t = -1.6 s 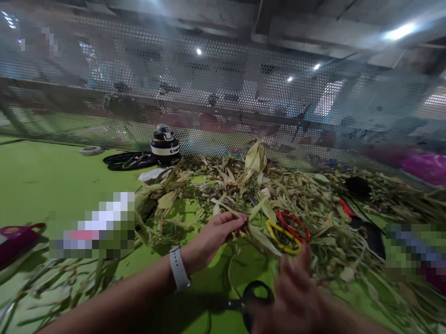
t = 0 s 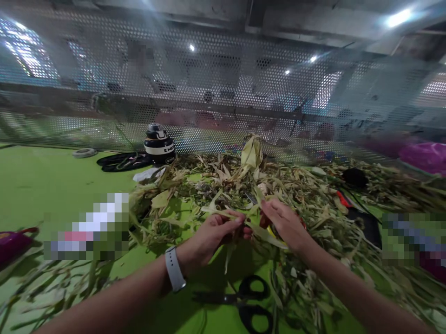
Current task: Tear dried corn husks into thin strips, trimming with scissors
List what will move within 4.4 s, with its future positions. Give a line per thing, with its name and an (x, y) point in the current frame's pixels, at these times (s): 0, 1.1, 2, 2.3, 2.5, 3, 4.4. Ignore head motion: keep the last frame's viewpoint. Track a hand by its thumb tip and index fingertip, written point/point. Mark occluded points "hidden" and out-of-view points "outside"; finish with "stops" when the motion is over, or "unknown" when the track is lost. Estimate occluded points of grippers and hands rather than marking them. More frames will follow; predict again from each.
dried corn husk strips: (249, 225) (237, 212) (238, 213) (237, 214) (237, 214) (235, 213) (246, 220)
left hand: (244, 221)/(246, 220) (232, 207)/(229, 206) (237, 212)/(229, 204) (238, 212)/(232, 204) (239, 213)/(234, 207) (237, 211)/(232, 209) (242, 228)/(247, 217)
right hand: (259, 205)/(260, 220) (260, 209)/(261, 211) (241, 241)/(240, 240) (241, 244)/(238, 239) (237, 250)/(238, 242) (241, 245)/(235, 243) (258, 214)/(256, 218)

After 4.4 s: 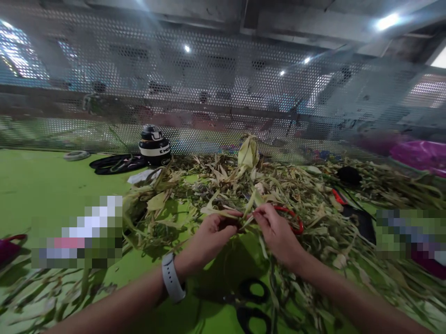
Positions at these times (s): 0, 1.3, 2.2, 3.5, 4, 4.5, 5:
left hand: (239, 228)/(244, 216) (243, 230)/(245, 227) (247, 230)/(244, 220) (245, 225)/(246, 229) (246, 228)/(244, 224) (242, 221)/(242, 219) (240, 217)/(236, 221)
right hand: (255, 213)/(253, 218) (251, 234)/(239, 228) (248, 222)/(249, 218) (254, 218)/(251, 221) (250, 219)/(250, 224) (248, 217)/(249, 217) (254, 215)/(250, 213)

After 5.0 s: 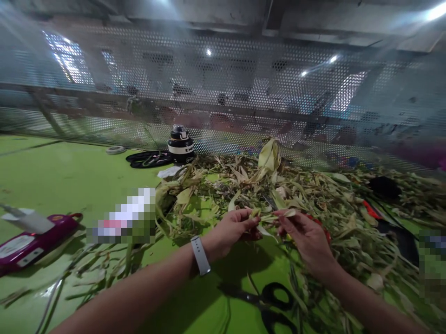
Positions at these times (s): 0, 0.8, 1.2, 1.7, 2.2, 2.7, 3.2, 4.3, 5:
dried corn husk strips: (266, 219) (265, 223) (265, 225) (273, 231) (278, 242) (270, 228) (267, 224) (257, 217) (256, 218)
left hand: (266, 219)/(260, 223) (266, 222)/(264, 222) (266, 230)/(270, 228) (272, 241)/(279, 236) (285, 254)/(270, 270) (275, 236)/(272, 246) (269, 224)/(264, 234) unknown
right hand: (280, 219)/(275, 217) (269, 227)/(270, 239) (269, 226)/(270, 233) (270, 223)/(272, 229) (270, 225)/(271, 231) (280, 214)/(277, 229) (277, 217)/(280, 226) (255, 233)/(259, 242) (254, 241)/(260, 248)

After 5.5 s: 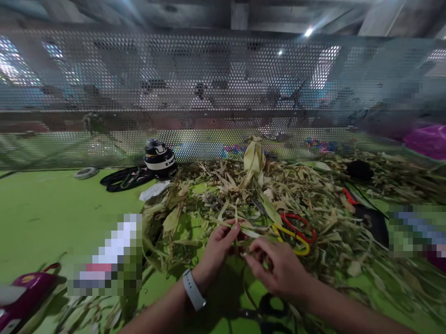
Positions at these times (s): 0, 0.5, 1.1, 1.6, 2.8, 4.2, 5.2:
dried corn husk strips: (241, 230) (247, 236) (245, 235) (249, 239) (251, 240) (247, 231) (247, 232)
left hand: (243, 226)/(244, 225) (252, 235)/(248, 232) (247, 234)/(249, 236) (257, 256)/(259, 263) (256, 242)/(253, 257) (250, 232)/(253, 232) (248, 232)/(251, 228)
right hand: (250, 258)/(251, 257) (248, 249)/(253, 257) (252, 242)/(257, 255) (255, 232)/(261, 245) (253, 236)/(265, 251) (245, 264)/(255, 269) (246, 265)/(256, 269)

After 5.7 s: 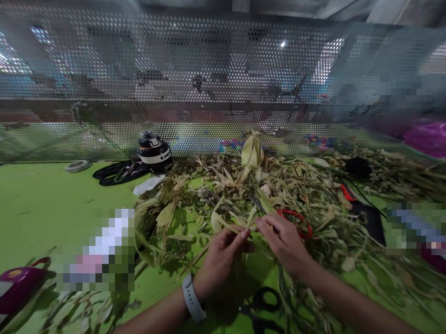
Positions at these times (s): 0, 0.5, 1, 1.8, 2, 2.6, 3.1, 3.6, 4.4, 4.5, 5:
dried corn husk strips: (247, 229) (245, 231) (254, 239) (248, 232) (247, 229) (239, 225) (246, 221) (245, 230) (244, 228) (244, 229) (248, 229)
left hand: (249, 232)/(250, 236) (250, 236)/(251, 239) (256, 249)/(255, 238) (254, 240)/(255, 243) (251, 235)/(254, 233) (238, 228)/(234, 215) (236, 225)/(236, 214) (245, 231)/(242, 220) (241, 235)/(243, 224) (240, 237)/(242, 226) (247, 237)/(244, 226)
right hand: (256, 226)/(260, 239) (253, 223)/(252, 232) (252, 220)/(254, 232) (250, 228)/(253, 237) (252, 225)/(249, 226) (253, 229)/(252, 235) (254, 223)/(254, 233) (238, 243)/(236, 249) (253, 230)/(250, 234) (252, 231)/(251, 237) (253, 230)/(253, 239)

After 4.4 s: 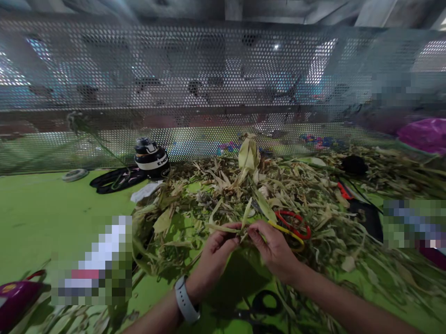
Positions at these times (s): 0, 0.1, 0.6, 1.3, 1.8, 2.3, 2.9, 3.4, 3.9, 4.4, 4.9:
dried corn husk strips: (242, 231) (241, 232) (246, 231) (243, 231) (243, 231) (240, 229) (235, 224) (239, 228) (242, 227) (244, 234) (242, 234)
left hand: (239, 238)/(241, 226) (238, 240)/(240, 229) (245, 240)/(242, 229) (241, 240)/(243, 234) (245, 237)/(241, 230) (242, 233)/(243, 225) (233, 225)/(235, 222) (239, 236)/(242, 235) (238, 230)/(234, 236) (242, 237)/(238, 234) (241, 238)/(237, 233)
right hand: (250, 232)/(248, 237) (250, 233)/(249, 240) (251, 233)/(251, 241) (252, 229)/(249, 235) (247, 228)/(247, 231) (245, 229)/(247, 238) (247, 230)/(247, 218) (251, 231)/(247, 234) (257, 225)/(250, 222) (250, 225)/(249, 231) (246, 233)/(244, 233)

